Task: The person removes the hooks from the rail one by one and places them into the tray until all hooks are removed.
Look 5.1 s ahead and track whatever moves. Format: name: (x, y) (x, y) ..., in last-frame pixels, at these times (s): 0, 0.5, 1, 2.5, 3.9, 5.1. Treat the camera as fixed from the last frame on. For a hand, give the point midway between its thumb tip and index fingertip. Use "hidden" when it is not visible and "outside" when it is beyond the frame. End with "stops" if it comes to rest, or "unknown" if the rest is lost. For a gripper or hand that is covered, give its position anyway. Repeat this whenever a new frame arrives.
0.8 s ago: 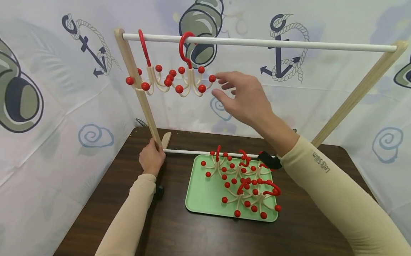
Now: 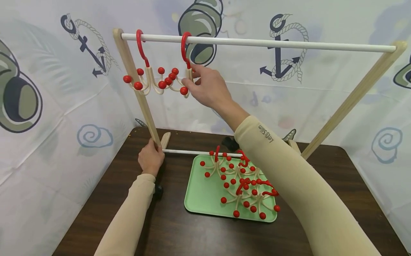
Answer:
red and cream multi-prong hook: (190, 74) (194, 74) (207, 71) (199, 169) (203, 175) (202, 176)
right hand: (180, 75) (186, 75) (200, 70) (191, 169) (196, 175) (208, 166)

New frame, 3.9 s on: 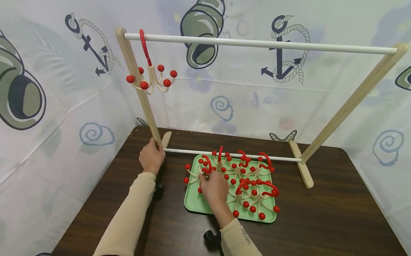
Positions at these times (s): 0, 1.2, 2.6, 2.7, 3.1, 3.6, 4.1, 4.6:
red and cream multi-prong hook: (152, 73) (152, 73) (152, 73) (152, 73) (151, 72) (156, 72) (177, 60) (201, 71)
right hand: (196, 174) (208, 165) (152, 72) (150, 72) (148, 69) (151, 72) (172, 60) (193, 72)

